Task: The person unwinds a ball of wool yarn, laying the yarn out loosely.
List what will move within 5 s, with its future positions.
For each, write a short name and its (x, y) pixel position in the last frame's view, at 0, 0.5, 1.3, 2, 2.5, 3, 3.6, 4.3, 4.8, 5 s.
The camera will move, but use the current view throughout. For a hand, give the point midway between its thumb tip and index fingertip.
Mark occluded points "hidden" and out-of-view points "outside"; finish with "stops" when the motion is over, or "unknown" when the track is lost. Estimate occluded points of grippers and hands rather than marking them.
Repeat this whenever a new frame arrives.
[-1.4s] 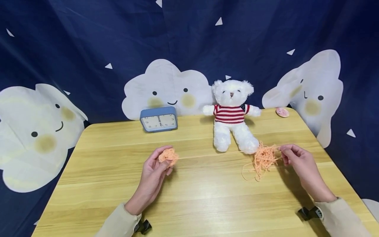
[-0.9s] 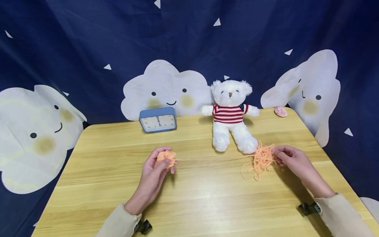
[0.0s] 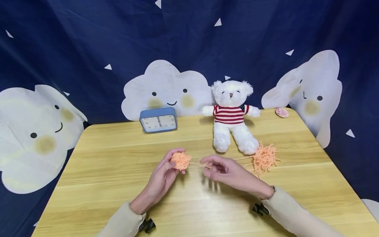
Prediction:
orange yarn ball: (181, 161) (173, 160) (167, 160) (169, 159) (175, 159) (178, 164) (173, 164) (161, 157) (156, 156) (161, 157)
loose orange yarn: (265, 158) (258, 167) (264, 158) (263, 159) (268, 156) (264, 159) (257, 169) (263, 159) stops
left hand: (179, 158) (175, 158) (168, 156) (166, 155) (174, 157) (177, 162) (175, 162) (164, 158) (160, 155) (164, 155)
right hand: (205, 170) (245, 152) (289, 143) (274, 150) (230, 153) (211, 163) (248, 151) (274, 150) (280, 155) (274, 154)

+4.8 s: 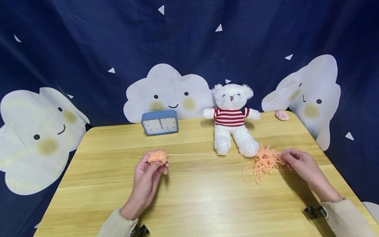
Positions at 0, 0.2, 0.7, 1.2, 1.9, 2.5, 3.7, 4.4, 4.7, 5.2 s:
orange yarn ball: (158, 157) (163, 159) (168, 160) (171, 161) (167, 160) (161, 157) (164, 159) (166, 159) (165, 159) (159, 158)
left hand: (162, 157) (166, 157) (172, 160) (175, 161) (171, 161) (160, 157) (163, 159) (166, 160) (165, 159) (159, 158)
right hand: (280, 157) (275, 157) (253, 148) (198, 167) (242, 153) (266, 153) (245, 148) (191, 163) (196, 165) (229, 165)

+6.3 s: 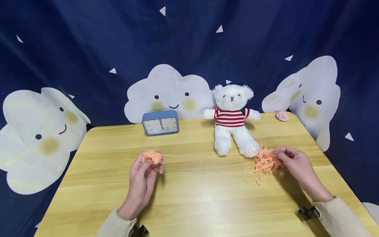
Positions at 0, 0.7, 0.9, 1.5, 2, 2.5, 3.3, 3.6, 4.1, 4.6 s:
orange yarn ball: (153, 157) (157, 157) (160, 158) (169, 160) (165, 158) (163, 159) (155, 159) (154, 159) (160, 158) (164, 157)
loose orange yarn: (266, 161) (267, 162) (267, 162) (267, 162) (267, 161) (259, 170) (266, 162) stops
left hand: (151, 157) (156, 154) (159, 155) (169, 158) (166, 157) (162, 157) (154, 156) (153, 156) (159, 156) (163, 155)
right hand: (274, 154) (276, 150) (272, 146) (200, 161) (207, 166) (244, 151) (280, 150) (281, 154) (274, 146) (219, 156)

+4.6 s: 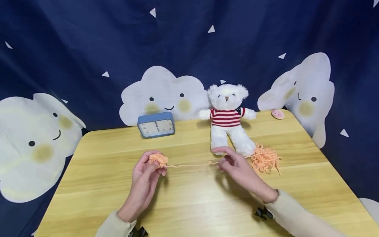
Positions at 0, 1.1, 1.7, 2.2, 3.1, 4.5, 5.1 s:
orange yarn ball: (159, 160) (157, 161) (153, 161) (150, 161) (155, 159) (155, 159) (154, 162)
left hand: (158, 158) (157, 159) (152, 159) (149, 159) (156, 157) (156, 158) (152, 158)
right hand: (215, 157) (231, 158) (267, 150) (279, 152) (241, 150) (252, 145) (275, 141)

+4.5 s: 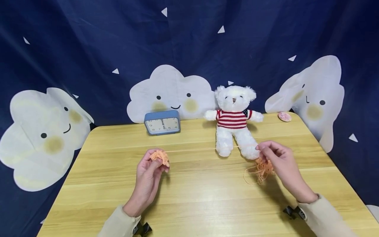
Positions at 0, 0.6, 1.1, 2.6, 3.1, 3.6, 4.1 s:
loose orange yarn: (264, 168) (269, 162) (271, 162) (273, 161) (265, 166) (270, 162) (272, 162)
right hand: (258, 149) (282, 145) (292, 145) (225, 159) (258, 147) (280, 145) (290, 146)

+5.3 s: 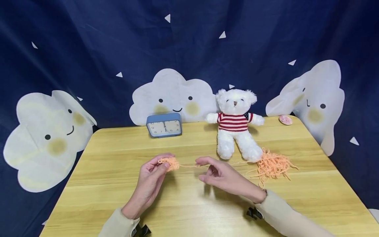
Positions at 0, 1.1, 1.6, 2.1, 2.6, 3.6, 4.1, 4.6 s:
orange yarn ball: (169, 163) (160, 161) (158, 161) (162, 160) (166, 159) (164, 162) (160, 161) (158, 163)
loose orange yarn: (274, 165) (269, 166) (273, 165) (274, 164) (274, 164) (274, 164) (265, 172) (271, 166)
left hand: (170, 161) (159, 158) (157, 158) (161, 157) (167, 155) (164, 157) (159, 158) (157, 159)
right hand: (198, 171) (272, 152) (286, 155) (288, 150) (227, 156) (217, 166) (246, 156) (274, 151)

